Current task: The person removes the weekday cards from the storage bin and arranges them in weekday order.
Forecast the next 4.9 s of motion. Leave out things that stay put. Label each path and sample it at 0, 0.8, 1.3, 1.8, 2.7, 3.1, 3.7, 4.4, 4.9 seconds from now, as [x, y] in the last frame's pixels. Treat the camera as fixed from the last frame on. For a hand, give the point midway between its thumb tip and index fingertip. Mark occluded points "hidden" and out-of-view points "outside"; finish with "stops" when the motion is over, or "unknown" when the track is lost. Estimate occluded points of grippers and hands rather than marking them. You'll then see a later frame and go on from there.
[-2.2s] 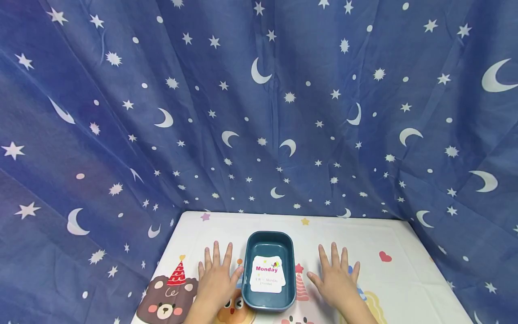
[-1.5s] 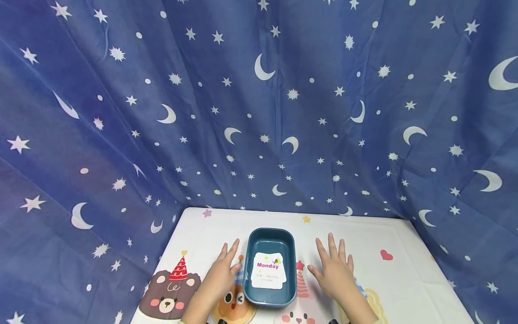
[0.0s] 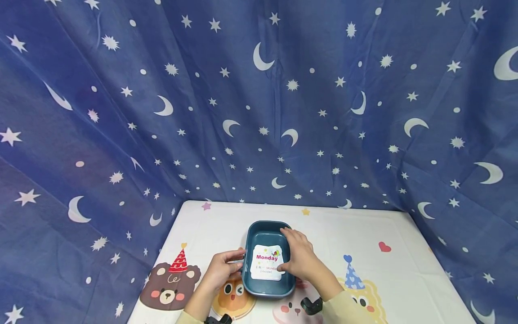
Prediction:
right hand: [278, 248] [262, 254] [259, 257] [259, 260] [260, 262] [259, 262] [257, 259] [260, 249] [265, 244]

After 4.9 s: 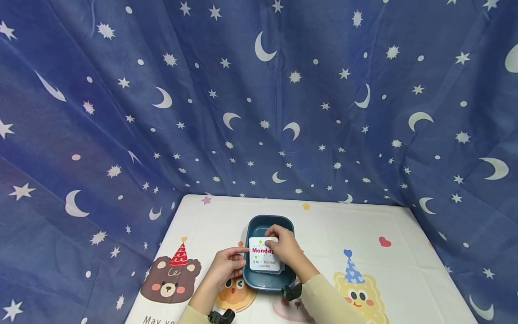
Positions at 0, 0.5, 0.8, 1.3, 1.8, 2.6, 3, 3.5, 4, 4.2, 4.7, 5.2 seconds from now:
white Monday card: [264, 255] [268, 248] [274, 246] [291, 241] [303, 239] [315, 238] [314, 238] [310, 240] stops
right hand: [265, 239] [271, 234] [279, 231] [295, 227] [308, 226] [317, 225] [316, 225] [312, 228] [312, 229] [314, 228] [316, 232] [318, 232]

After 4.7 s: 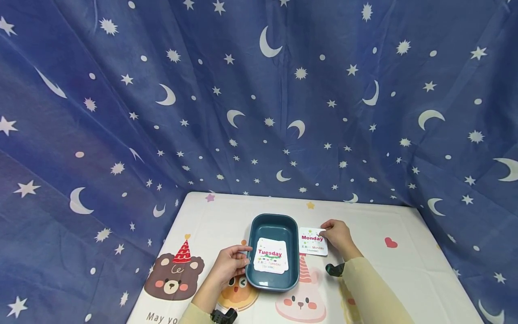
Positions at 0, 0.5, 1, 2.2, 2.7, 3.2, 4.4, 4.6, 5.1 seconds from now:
right hand: [321, 232] [322, 232] [327, 231] [323, 221] [306, 219] [288, 225] [263, 246] [263, 247] [264, 251]

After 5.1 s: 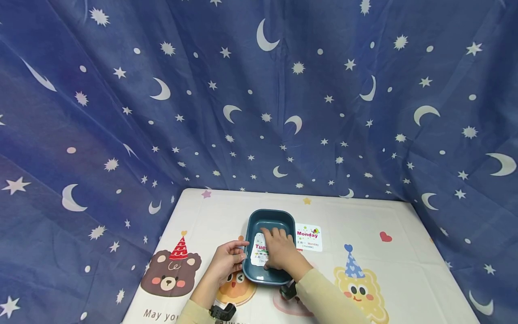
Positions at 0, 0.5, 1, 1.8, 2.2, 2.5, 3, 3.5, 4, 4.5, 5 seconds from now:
white Tuesday card: [266, 250] [266, 250] [266, 249] [266, 250] [266, 251] [266, 252] [265, 251] [264, 250] [265, 247] [269, 245] [276, 243]
right hand: [261, 247] [261, 247] [262, 250] [261, 248] [263, 242] [264, 243] [264, 238] [264, 236] [265, 234] [271, 230] [278, 229]

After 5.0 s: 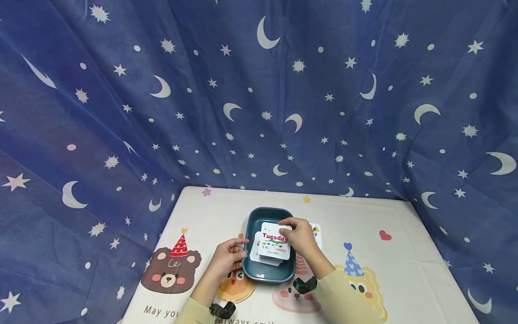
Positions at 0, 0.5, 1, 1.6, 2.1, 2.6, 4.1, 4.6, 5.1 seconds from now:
white Tuesday card: [275, 241] [286, 240] [299, 240] [318, 237] [330, 237] [337, 239] stops
right hand: [278, 227] [290, 226] [304, 227] [322, 223] [334, 225] [339, 227] stops

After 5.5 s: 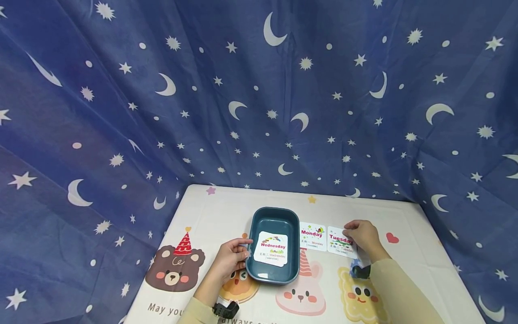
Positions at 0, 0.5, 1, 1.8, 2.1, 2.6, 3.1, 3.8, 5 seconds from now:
right hand: [344, 231] [344, 234] [344, 235] [342, 234] [343, 231] [338, 226] [329, 221] [315, 219] [282, 227]

